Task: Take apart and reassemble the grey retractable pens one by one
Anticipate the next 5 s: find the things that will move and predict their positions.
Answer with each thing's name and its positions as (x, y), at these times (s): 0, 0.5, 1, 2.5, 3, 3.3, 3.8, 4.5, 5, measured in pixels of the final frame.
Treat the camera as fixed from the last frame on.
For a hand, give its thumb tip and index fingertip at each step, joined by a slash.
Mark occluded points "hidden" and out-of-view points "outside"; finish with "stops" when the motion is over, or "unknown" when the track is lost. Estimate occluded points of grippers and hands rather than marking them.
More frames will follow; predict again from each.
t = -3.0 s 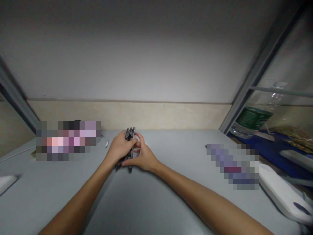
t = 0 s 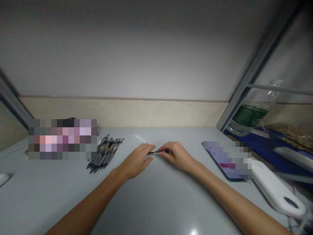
grey retractable pen: (155, 153) (158, 150) (156, 147) (156, 142) (158, 143) (156, 144) (155, 144) (157, 142) (157, 141)
left hand: (154, 157)/(158, 151) (147, 151)/(148, 150) (144, 144)/(146, 145) (142, 141)/(144, 143) (146, 145)/(149, 145) (144, 144)/(144, 151) (145, 140)/(143, 149) (146, 142)/(145, 143) (145, 141)/(144, 141)
right hand: (160, 154)/(158, 153) (169, 153)/(167, 150) (167, 146)/(164, 152) (169, 143)/(165, 142) (170, 143)/(171, 152) (167, 146)/(165, 148) (168, 144)/(166, 141) (171, 138)/(171, 150) (170, 143)/(169, 140)

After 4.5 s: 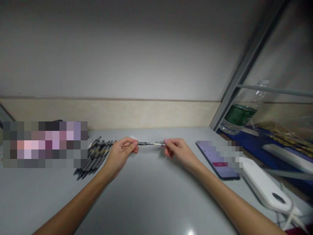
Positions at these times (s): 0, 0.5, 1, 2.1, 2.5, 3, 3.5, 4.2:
grey retractable pen: (150, 144) (150, 142) (150, 142) (136, 135) (137, 137) (139, 138) (149, 142) (148, 145)
left hand: (138, 144)/(138, 145) (137, 143)/(137, 144) (137, 143)/(137, 144) (129, 136)/(129, 137) (131, 137)/(131, 138) (132, 139)/(132, 140) (136, 142)/(136, 144) (137, 143)/(135, 145)
right hand: (164, 139)/(164, 152) (163, 145)/(162, 142) (164, 145)/(163, 140) (174, 134)/(173, 131) (171, 137)/(169, 133) (171, 138)/(169, 133) (165, 145)/(162, 140) (161, 147)/(160, 148)

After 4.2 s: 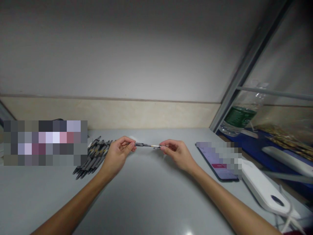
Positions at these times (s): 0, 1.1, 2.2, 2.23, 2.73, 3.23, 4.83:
grey retractable pen: (148, 146) (150, 144) (150, 146) (150, 146) (149, 150) (153, 152) (146, 141)
left hand: (136, 143)/(135, 145) (138, 144)/(136, 145) (137, 144)/(136, 149) (138, 145)/(137, 150) (136, 149)/(141, 149) (147, 157)/(147, 166) (141, 148)/(142, 154)
right hand: (161, 148)/(159, 148) (162, 147)/(161, 141) (162, 148)/(159, 148) (162, 148)/(159, 147) (160, 150)/(165, 159) (163, 144)/(165, 152) unknown

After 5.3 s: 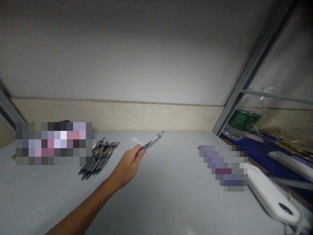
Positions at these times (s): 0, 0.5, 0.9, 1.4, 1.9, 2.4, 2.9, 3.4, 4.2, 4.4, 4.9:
grey retractable pen: (150, 143) (149, 141) (153, 147) (163, 131) (167, 127) (165, 131) (163, 132) (160, 127) (180, 146) stops
left hand: (145, 150)/(145, 156) (144, 149)/(146, 154) (150, 155)/(151, 159) (140, 149)/(139, 156) (140, 153)/(139, 159) (140, 155)/(139, 161) (140, 156)/(140, 162) (138, 153)/(138, 155) (115, 152)/(120, 148) (113, 153)/(120, 148) (117, 150)/(121, 148)

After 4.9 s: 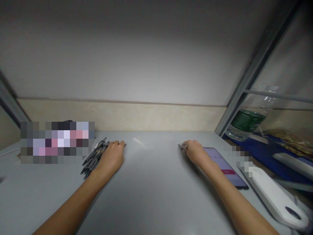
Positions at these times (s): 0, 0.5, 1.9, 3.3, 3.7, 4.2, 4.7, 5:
grey retractable pen: (123, 146) (125, 147) (153, 146) (151, 147) (155, 149) (154, 147) stops
left hand: (119, 150)/(123, 148) (120, 151)/(124, 148) (141, 149)/(143, 147) (141, 149)/(144, 147) (142, 149)/(146, 150) (142, 145)/(142, 147) stops
right hand: (188, 149)/(183, 146) (183, 152)/(181, 149) (166, 143)/(165, 153) (164, 149)/(163, 155) (164, 151)/(163, 152) (164, 150)/(164, 147) (165, 145)/(164, 153) (166, 144)/(165, 152)

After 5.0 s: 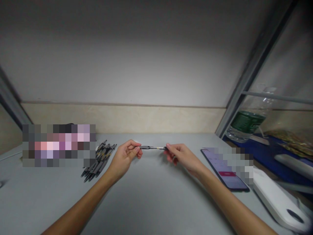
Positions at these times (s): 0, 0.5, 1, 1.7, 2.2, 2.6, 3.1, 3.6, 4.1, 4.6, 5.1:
grey retractable pen: (153, 148) (154, 146) (154, 146) (149, 145) (139, 141) (140, 142) (141, 143) (152, 146) stops
left hand: (141, 148)/(141, 147) (141, 147)/(140, 147) (140, 146)/(140, 147) (137, 144)/(136, 147) (133, 142)/(133, 143) (134, 142)/(134, 144) (136, 143)/(135, 145) (141, 147)/(140, 148) stops
right hand: (165, 146)/(165, 154) (166, 149)/(166, 149) (166, 149)/(166, 145) (167, 146)/(167, 143) (178, 137)/(177, 135) (173, 140)/(172, 138) (173, 140)/(171, 138) (166, 147)/(164, 145) (170, 141)/(167, 150) (168, 144)/(166, 149) (165, 149)/(164, 145)

